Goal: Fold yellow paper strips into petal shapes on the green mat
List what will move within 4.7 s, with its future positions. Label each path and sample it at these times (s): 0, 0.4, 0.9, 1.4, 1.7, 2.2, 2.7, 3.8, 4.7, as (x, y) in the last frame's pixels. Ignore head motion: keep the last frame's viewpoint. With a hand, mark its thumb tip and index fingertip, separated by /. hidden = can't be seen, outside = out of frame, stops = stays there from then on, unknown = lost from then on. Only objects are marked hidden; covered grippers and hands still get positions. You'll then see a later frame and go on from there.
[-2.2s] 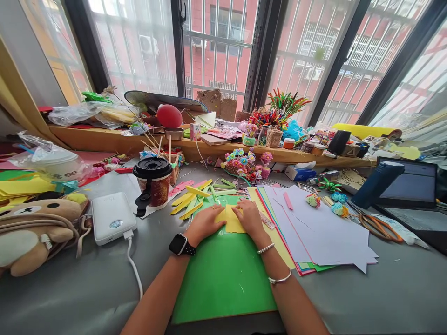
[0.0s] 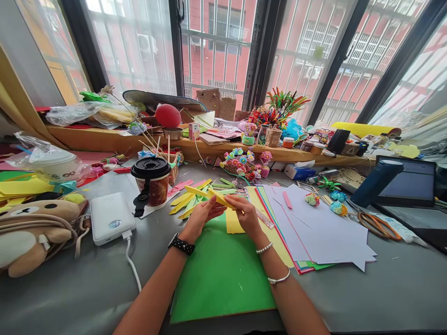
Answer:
yellow paper strip: (222, 199) (219, 201) (233, 220) (233, 220) (233, 221) (226, 210) (226, 210) (224, 203) (221, 199)
left hand: (216, 196)/(224, 201) (216, 197)/(218, 200) (232, 214)/(233, 219) (232, 214)/(234, 218) (233, 213)/(234, 219) (225, 205)/(225, 208) (226, 205)/(223, 210) (226, 206)/(225, 207) (227, 209)/(218, 201)
right hand: (237, 208)/(224, 197) (233, 210)/(223, 198) (231, 205)/(229, 207) (232, 204)/(231, 209) (232, 203)/(232, 209) (227, 209)/(226, 212) (226, 211)/(228, 215) (226, 213)/(229, 217) (228, 210)/(230, 212)

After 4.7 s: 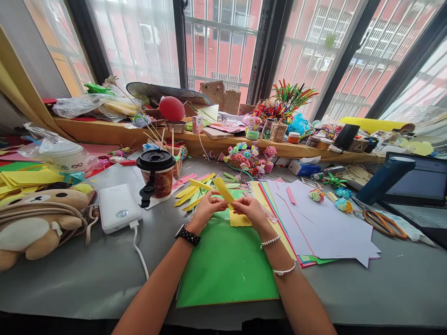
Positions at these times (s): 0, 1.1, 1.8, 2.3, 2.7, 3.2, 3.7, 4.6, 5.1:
yellow paper strip: (225, 193) (229, 204) (231, 214) (230, 217) (224, 211) (225, 212) (227, 210) (233, 211) (229, 206)
left hand: (230, 202)/(222, 194) (227, 199)/(225, 198) (229, 202)/(228, 203) (234, 206)/(231, 209) (225, 201)/(226, 202) stops

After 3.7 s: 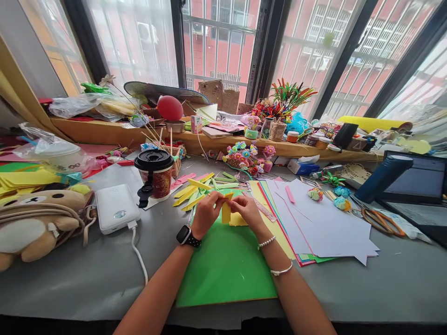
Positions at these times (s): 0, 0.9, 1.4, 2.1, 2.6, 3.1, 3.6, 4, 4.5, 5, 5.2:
yellow paper strip: (226, 209) (232, 210) (228, 205) (229, 203) (228, 205) (216, 202) (218, 200) (223, 199) (211, 194) (211, 191) (213, 191)
small metal scissors: hidden hidden hidden hidden hidden hidden hidden hidden (241, 185) (236, 204) (237, 206)
left hand: (224, 199)/(225, 202) (227, 197)/(225, 204) (226, 199)/(225, 201) (224, 199)/(222, 201) (228, 204)/(229, 204) (220, 193)/(218, 194) (220, 194)/(219, 190) (219, 194)/(216, 192) (212, 188)/(210, 185) (210, 192)/(207, 188) (213, 192)/(210, 188)
right hand: (229, 202)/(229, 205) (229, 204)/(229, 208) (230, 205)/(230, 207) (234, 201)/(234, 204) (232, 202)/(231, 204) (255, 184)/(254, 187) (248, 188)/(245, 189) (247, 188)/(245, 187) (243, 184)/(244, 185) (240, 208)/(240, 204) (239, 212)/(242, 208)

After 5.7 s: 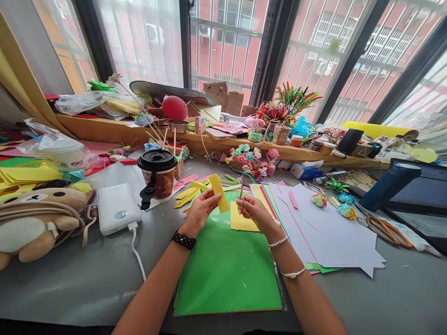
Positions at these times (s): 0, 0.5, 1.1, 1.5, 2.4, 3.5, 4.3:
small metal scissors: (241, 197) (230, 212) (228, 211) (227, 213) (229, 215) stops
right hand: (237, 201)/(238, 206) (226, 217)/(228, 226) (223, 216)/(226, 226) (223, 217)/(226, 229) (223, 217)/(231, 229) (222, 218)/(233, 229) (223, 220)/(235, 227)

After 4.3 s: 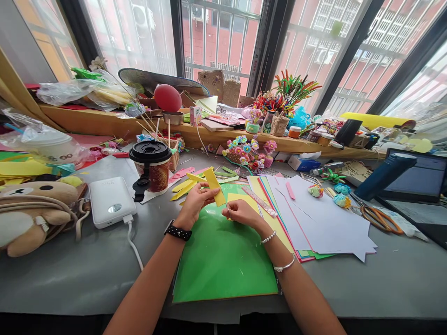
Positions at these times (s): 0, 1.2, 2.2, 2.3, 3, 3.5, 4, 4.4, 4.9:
yellow paper strip: (214, 187) (216, 188) (218, 191) stops
left hand: (220, 190)/(211, 185) (222, 192)/(211, 186) (224, 194)/(215, 188) (224, 194)/(215, 188) (222, 188)/(222, 190) stops

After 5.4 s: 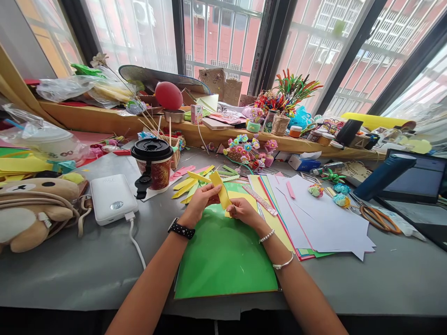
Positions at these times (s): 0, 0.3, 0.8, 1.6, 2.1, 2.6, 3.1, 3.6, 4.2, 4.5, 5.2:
yellow paper strip: (221, 191) (219, 188) (219, 189) (219, 192) (219, 194) (219, 193) (224, 196) stops
left hand: (223, 187)/(224, 189) (221, 185)/(223, 186) (222, 186)/(222, 186) (220, 183)/(216, 181) (220, 182)/(216, 186) (218, 181)/(215, 186) (223, 186)/(219, 190) stops
right hand: (225, 207)/(232, 214) (230, 206)/(229, 216) (232, 209)/(228, 219) (230, 208)/(227, 219) (231, 207)/(229, 222) (231, 208)/(233, 224) (232, 205)/(233, 219) (234, 204)/(235, 216) stops

